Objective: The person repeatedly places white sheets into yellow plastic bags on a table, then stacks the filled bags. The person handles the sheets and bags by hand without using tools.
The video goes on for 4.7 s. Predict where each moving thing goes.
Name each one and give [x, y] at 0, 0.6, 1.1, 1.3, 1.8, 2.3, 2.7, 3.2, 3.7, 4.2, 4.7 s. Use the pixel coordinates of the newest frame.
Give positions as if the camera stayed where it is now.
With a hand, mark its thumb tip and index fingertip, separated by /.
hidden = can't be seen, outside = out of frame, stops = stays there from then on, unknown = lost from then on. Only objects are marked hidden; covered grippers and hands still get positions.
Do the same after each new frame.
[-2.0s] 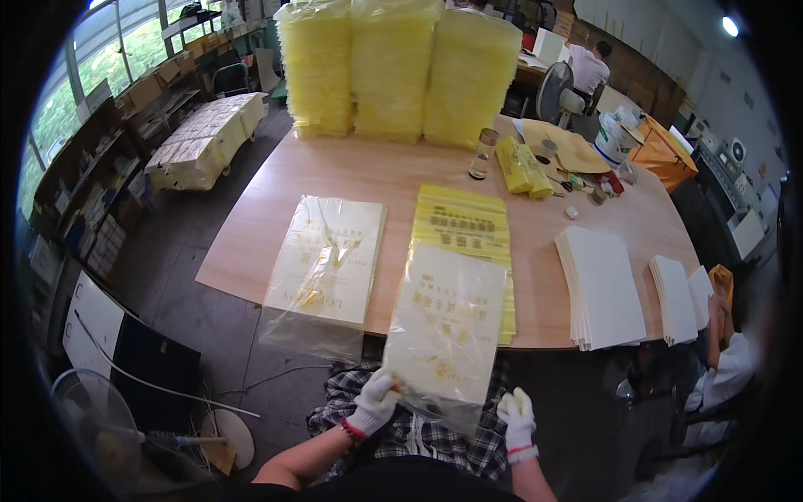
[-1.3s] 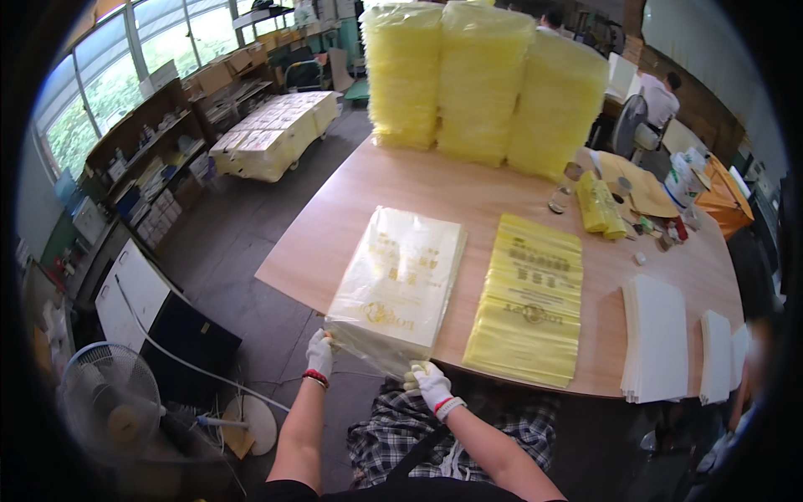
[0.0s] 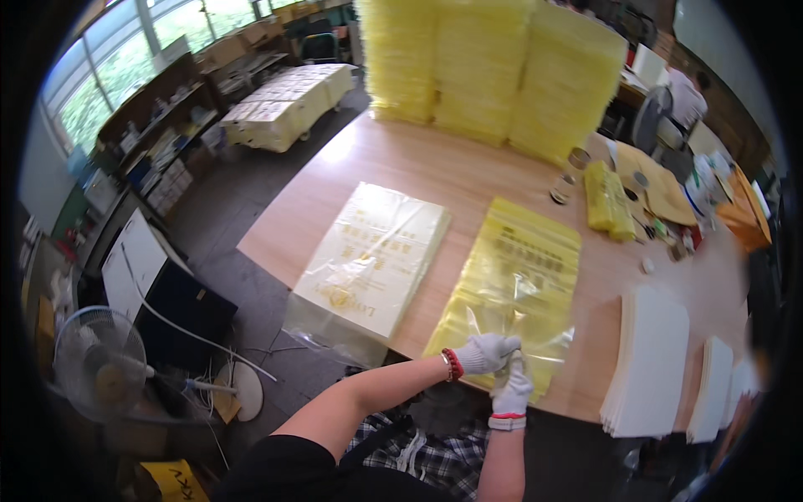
yellow printed plastic bag: [514, 291] [517, 287] [515, 307] [512, 300] [512, 300] [512, 300] [511, 289] [513, 284] [497, 329] [459, 402] [468, 382]
white paper sheets: hidden hidden [654, 365] [653, 361] [586, 426] [585, 417] [522, 411] [483, 373] [460, 401] [461, 401] [470, 375]
left hand: [511, 350]/[508, 346] [549, 330]/[552, 315] [504, 386]/[532, 363] [514, 440]/[531, 430] [539, 433]/[543, 430] [518, 416]/[535, 379] [535, 356]/[547, 341] [473, 352]/[485, 342] [421, 376]/[415, 370] [371, 455]/[380, 446] [397, 451]/[392, 452]
right hand: [515, 361]/[514, 356] [493, 350]/[502, 339] [598, 434]/[634, 408] [614, 425]/[646, 401] [582, 469]/[587, 457] [552, 454]/[570, 435] [520, 449]/[532, 433] [542, 362]/[561, 338] [506, 427]/[537, 396] [450, 498]/[455, 483] [480, 439]/[474, 426]

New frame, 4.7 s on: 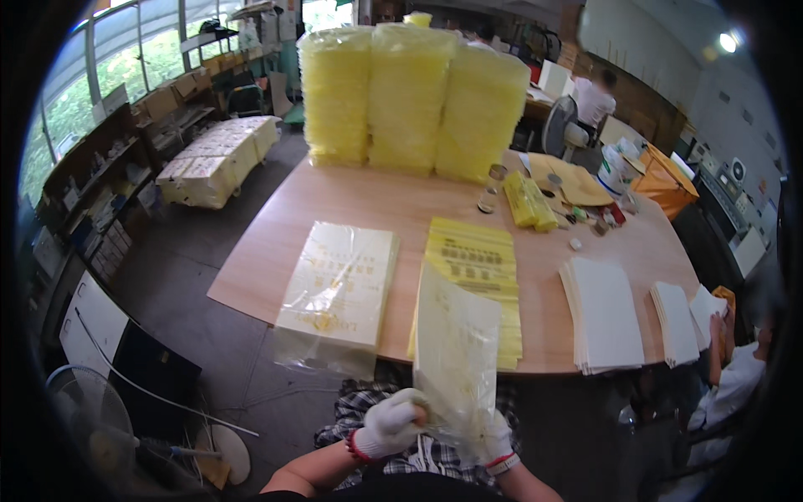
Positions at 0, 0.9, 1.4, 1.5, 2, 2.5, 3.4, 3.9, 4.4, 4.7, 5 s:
yellow printed plastic bag: [455, 358] [336, 289] stops
white paper sheets: [455, 349] [338, 279] stops
yellow printed plastic bag: [472, 270] [472, 270] [477, 283] [471, 280] [470, 275] [485, 284] [474, 291] [474, 291] [465, 286] stops
white paper sheets: hidden [602, 309] [602, 309] [602, 309] [602, 309] [602, 309] [555, 374] [554, 364] [506, 379] [467, 346] [458, 352]
left hand: [423, 420]/[421, 419] [428, 381]/[429, 373] [466, 337]/[462, 333] [464, 342]/[463, 336] [481, 298]/[484, 294] [469, 320]/[476, 297] [525, 388]/[531, 382] [511, 362]/[512, 325] [515, 349]/[522, 336] [487, 352]/[490, 333] [422, 319]/[419, 306]
right hand: [481, 408]/[471, 401] [431, 410]/[427, 409] [467, 383]/[461, 379] [473, 354]/[469, 351] [475, 327]/[483, 318] [527, 368]/[539, 349] [575, 402]/[565, 398] [543, 395]/[547, 384] [516, 396]/[523, 385] [511, 338]/[534, 319] [510, 345]/[516, 325]

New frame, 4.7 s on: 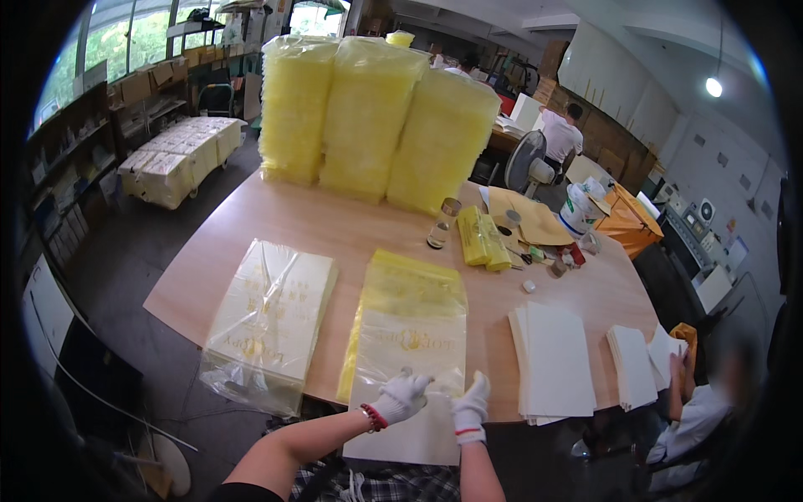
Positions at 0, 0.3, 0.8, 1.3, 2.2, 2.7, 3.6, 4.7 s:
yellow printed plastic bag: [412, 326] [410, 325] [388, 439] [385, 417] [270, 317] [281, 320] stops
white paper sheets: [408, 389] [398, 394] [390, 434] [386, 409] [273, 305] [283, 309] stops
left hand: [426, 400]/[432, 380] [359, 360]/[357, 346] [320, 495]/[323, 483] [339, 471]/[340, 468] [194, 342]/[190, 327] [227, 324]/[226, 310] [404, 403]/[397, 394] [390, 317]/[392, 319]
right hand: [454, 386]/[480, 370] [454, 392]/[462, 371] outside/[432, 486] [444, 491]/[442, 480] [313, 375]/[324, 366] [297, 392]/[309, 373] [396, 462]/[393, 455] [441, 403]/[451, 402]

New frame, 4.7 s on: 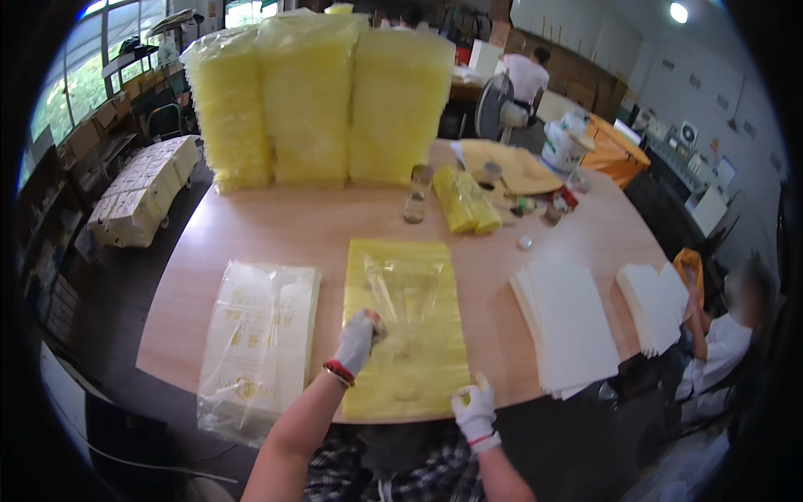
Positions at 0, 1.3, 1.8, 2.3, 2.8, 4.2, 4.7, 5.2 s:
yellow printed plastic bag: [404, 324] [408, 334] [408, 334] [405, 327] [403, 328] [419, 438] [256, 344] [262, 343]
white paper sheets: [571, 324] [529, 383] [486, 398] [480, 400] [411, 407] [417, 433] [255, 333] [264, 331]
left hand: [377, 317]/[380, 318] [480, 415]/[486, 404] [464, 472]/[472, 449] [427, 343]/[429, 330] [429, 419]/[437, 402] outside [209, 392]/[210, 389] [344, 465]/[346, 465]
right hand: [454, 395]/[464, 393] [510, 448]/[509, 432] [466, 434]/[469, 425] [496, 455]/[499, 442] [456, 381]/[479, 361] [456, 477]/[447, 467] [295, 425]/[292, 424] [399, 459]/[394, 455]

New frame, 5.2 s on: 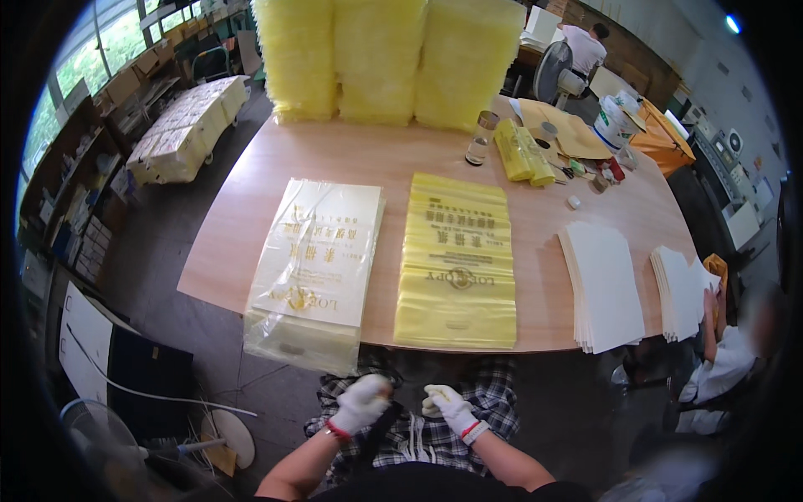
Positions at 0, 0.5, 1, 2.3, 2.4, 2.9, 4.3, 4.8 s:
yellow printed plastic bag: [458, 257] [456, 256] [452, 255] [478, 266] [475, 269] [475, 269] [453, 255] [447, 362]
white paper sheets: [605, 284] [605, 284] [605, 284] [609, 285] [607, 284] [559, 355] [448, 352] [448, 370]
left hand: [382, 393]/[385, 393] [456, 324]/[451, 317] [469, 315]/[465, 310] [496, 364]/[508, 352] [511, 382]/[518, 373] [519, 382]/[525, 364] [415, 308]/[415, 294] [385, 418]/[386, 412]
right hand: [432, 394]/[427, 390] [452, 386]/[446, 382] [484, 325]/[474, 319] [585, 348]/[607, 324] [594, 339]/[605, 323] [587, 380]/[580, 376] [505, 332]/[520, 301] [478, 426]/[492, 396]

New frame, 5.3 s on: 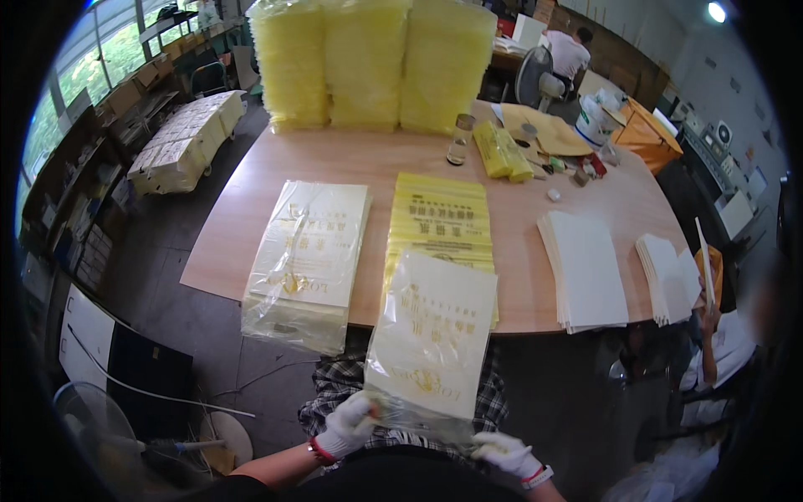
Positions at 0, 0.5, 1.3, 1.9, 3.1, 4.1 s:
yellow printed plastic bag: [433, 344] [330, 255] [308, 257] stops
white paper sheets: [434, 334] [332, 241] [312, 245] stops
yellow printed plastic bag: [440, 230] [440, 230] [440, 230] [451, 238] [472, 248] [441, 252]
white paper sheets: [587, 267] [587, 267] [587, 267] [587, 267] [595, 271] [522, 321]
left hand: [375, 417]/[376, 414] [266, 327]/[275, 330] [439, 327]/[437, 312] [441, 278]/[441, 276] [420, 326]/[431, 310] [476, 396]/[490, 365]
right hand: [484, 454]/[478, 436] [391, 314]/[380, 306] [441, 375]/[437, 376] [451, 287]/[443, 288] [567, 322]/[587, 297] [497, 359]/[504, 348]

